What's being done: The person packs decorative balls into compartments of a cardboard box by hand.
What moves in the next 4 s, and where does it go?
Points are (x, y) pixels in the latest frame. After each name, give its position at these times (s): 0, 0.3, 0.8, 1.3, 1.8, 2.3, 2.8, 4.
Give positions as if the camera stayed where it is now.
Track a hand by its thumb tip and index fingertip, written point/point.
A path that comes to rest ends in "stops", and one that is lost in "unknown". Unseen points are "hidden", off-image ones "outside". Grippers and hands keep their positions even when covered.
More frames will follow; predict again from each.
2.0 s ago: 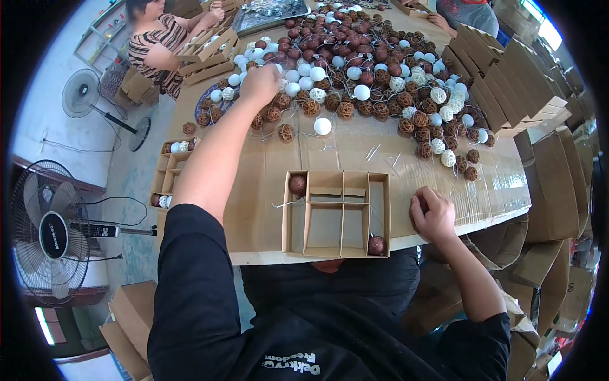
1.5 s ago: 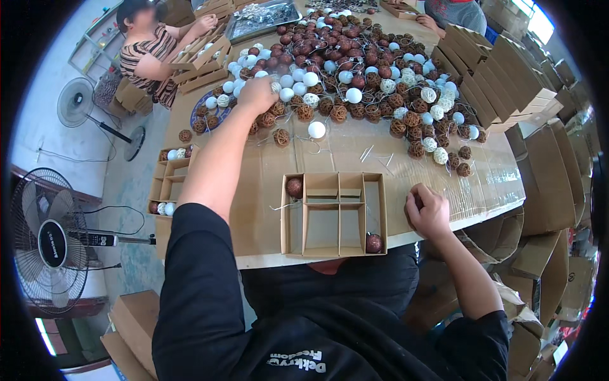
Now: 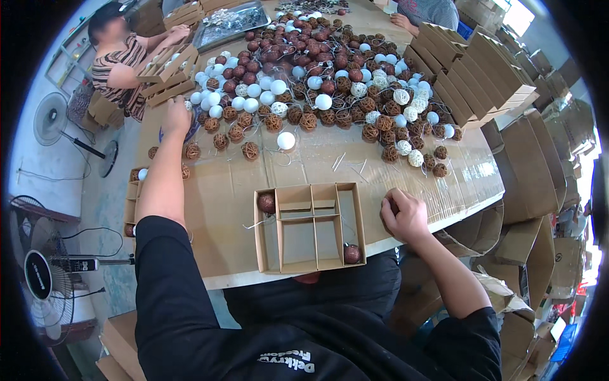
white wicker ball: hidden hidden (213, 249) (256, 271) (231, 248) (244, 243) (269, 225) (281, 221)
white wicker ball: (187, 105) (184, 104) (230, 224) (360, 217) (351, 227) (364, 214) stops
left hand: (187, 111)/(182, 100) (186, 110)/(180, 99) (241, 242)/(208, 213) (272, 268)/(262, 241) (247, 240)/(223, 212) (244, 243)/(244, 208) (272, 233)/(272, 216) (285, 243)/(277, 223)
right hand: (386, 202)/(392, 202) (385, 201)/(391, 201) (387, 202)/(389, 199) (347, 226)/(367, 184) (355, 238)/(353, 217) (377, 227)/(383, 189) (385, 212)/(392, 185) (385, 209)/(391, 189)

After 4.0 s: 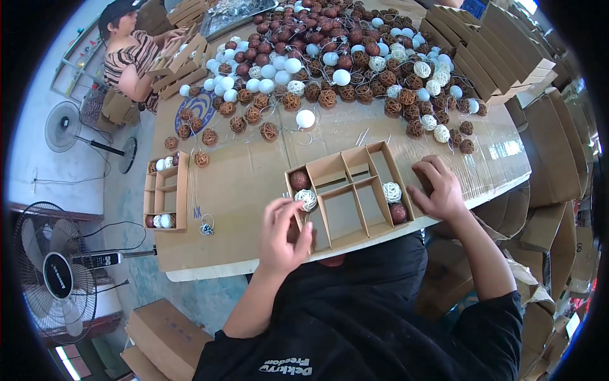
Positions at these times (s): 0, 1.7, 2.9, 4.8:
pale blue ball: hidden hidden (382, 119) (384, 169)
smooth white ball: hidden (220, 80) (265, 119) (246, 149)
left hand: (308, 223)/(300, 202) (231, 88)/(223, 71) (261, 120)/(261, 113) (315, 224)/(310, 207)
right hand: (412, 187)/(417, 166) (417, 173)/(418, 166) (373, 124)/(385, 111) (387, 146)/(404, 158)

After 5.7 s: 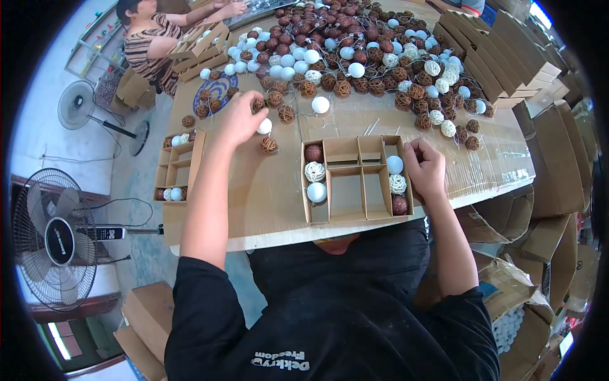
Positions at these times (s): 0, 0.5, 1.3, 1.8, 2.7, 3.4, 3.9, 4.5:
white wicker ball: (313, 77) (304, 78) (288, 80) (329, 68) stops
brown wicker ball: (269, 145) (269, 145) (269, 145) (269, 145) (313, 204) (370, 167) (412, 139) (413, 130)
brown wicker ball: (258, 105) (267, 107) (287, 113) (277, 117) (292, 214) (304, 211) (314, 209) (321, 207)
left hand: (265, 111)/(258, 97) (313, 79)/(312, 69) (286, 90)/(287, 73) (274, 122)/(278, 106) (313, 219)/(308, 192) (334, 215)/(340, 170) (329, 203)/(321, 185) (321, 216)/(318, 194)
right hand: (406, 145)/(410, 151) (405, 146)/(408, 150) (403, 144)/(406, 149) (403, 144)/(406, 150) (409, 143)/(412, 146) (328, 251)/(327, 212) (402, 153)/(414, 128) (404, 132)/(414, 126)

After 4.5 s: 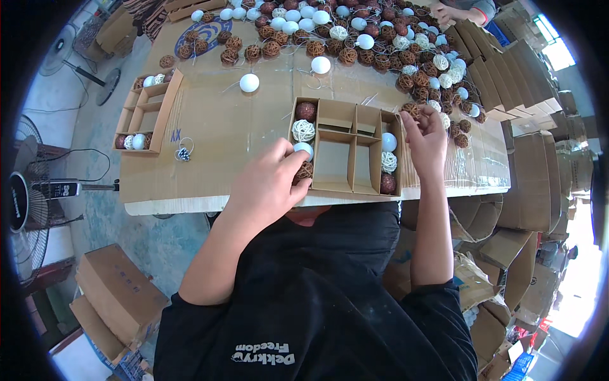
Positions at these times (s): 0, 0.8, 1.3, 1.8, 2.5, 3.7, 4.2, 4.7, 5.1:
cardboard box with dividers: (346, 150) (346, 150) (346, 150) (346, 150) (346, 150) (346, 150) (327, 139) (137, 111) (139, 105)
brown wicker ball: (411, 112) (399, 107) (408, 91) (406, 90) (410, 94) hidden (375, 112) hidden hidden
brown wicker ball: (304, 171) (293, 144) (278, 138) (294, 173) (297, 178) (290, 176) (290, 176) hidden hidden
left hand: (303, 181)/(304, 157) (295, 156)/(295, 130) (280, 150)/(266, 119) (292, 184)/(294, 162) (308, 182)/(302, 169) (293, 162)/(288, 143) (269, 155)/(264, 161) (118, 151)/(125, 161) (191, 174)/(193, 184)
right hand: (403, 112)/(411, 110) (388, 118)/(408, 116) (407, 99)/(414, 94) (407, 97)/(417, 90) (403, 94)/(415, 86) (365, 135)/(390, 105) (422, 131)/(422, 116) (397, 131)/(400, 121) (503, 103)/(520, 101)

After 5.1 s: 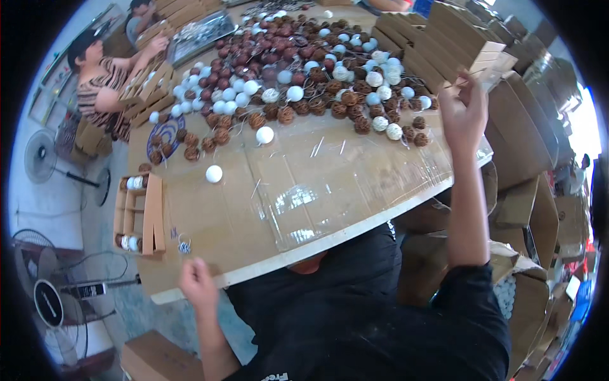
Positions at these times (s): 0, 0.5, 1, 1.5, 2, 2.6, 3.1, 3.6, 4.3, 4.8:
cardboard box with dividers: hidden (463, 35) outside (275, 237) (281, 235) (300, 210) (306, 202) stops
white wicker ball: (270, 95) (270, 95) (270, 95) (270, 95) (270, 95) (270, 95) (270, 95) (270, 95) (262, 101) (254, 108)
left hand: (197, 259)/(202, 267) (246, 259)/(245, 264) (249, 260)/(248, 265) (261, 283)/(246, 247) (286, 291)/(276, 270) (343, 247)/(322, 241) (272, 101)/(271, 92) (253, 90)/(251, 85) (272, 101)/(265, 93) (243, 100)/(250, 98)
right hand: (442, 86)/(458, 73) (488, 54)/(483, 39) (440, 23)/(431, 8) (339, 241)/(335, 237) (324, 204)/(308, 192) (323, 160)/(312, 147) (357, 151)/(360, 152) (359, 152)/(362, 154) (350, 152)/(353, 153) (355, 153)/(359, 157)

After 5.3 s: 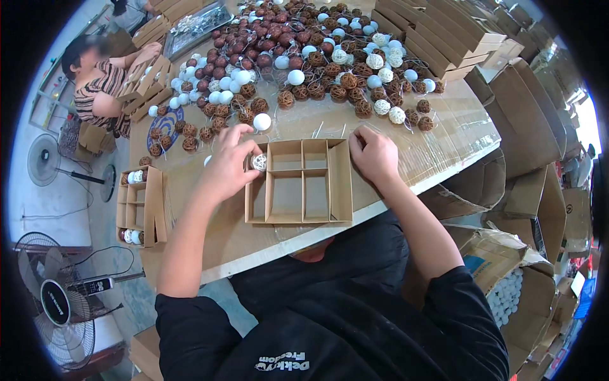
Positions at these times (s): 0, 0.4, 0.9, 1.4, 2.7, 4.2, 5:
cardboard box with dividers: (299, 182) (299, 183) (294, 220) (296, 219) stops
white wicker ball: (259, 162) (251, 178) (250, 214) (260, 226) (255, 231) stops
white wicker ball: (382, 107) (382, 107) (382, 107) (382, 107) (377, 149) (340, 216) (342, 225)
left hand: (255, 168)/(253, 150) (257, 188)/(247, 173) (258, 223)/(246, 205) (266, 237)/(254, 230) (247, 227)/(245, 227) (251, 225)/(249, 222) (250, 225)/(248, 222)
right hand: (352, 136)/(358, 140) (352, 139)/(357, 141) (330, 184)/(334, 164) (337, 182)/(336, 162) (390, 160)/(374, 137) (333, 225)/(333, 204) (347, 232)/(337, 216)

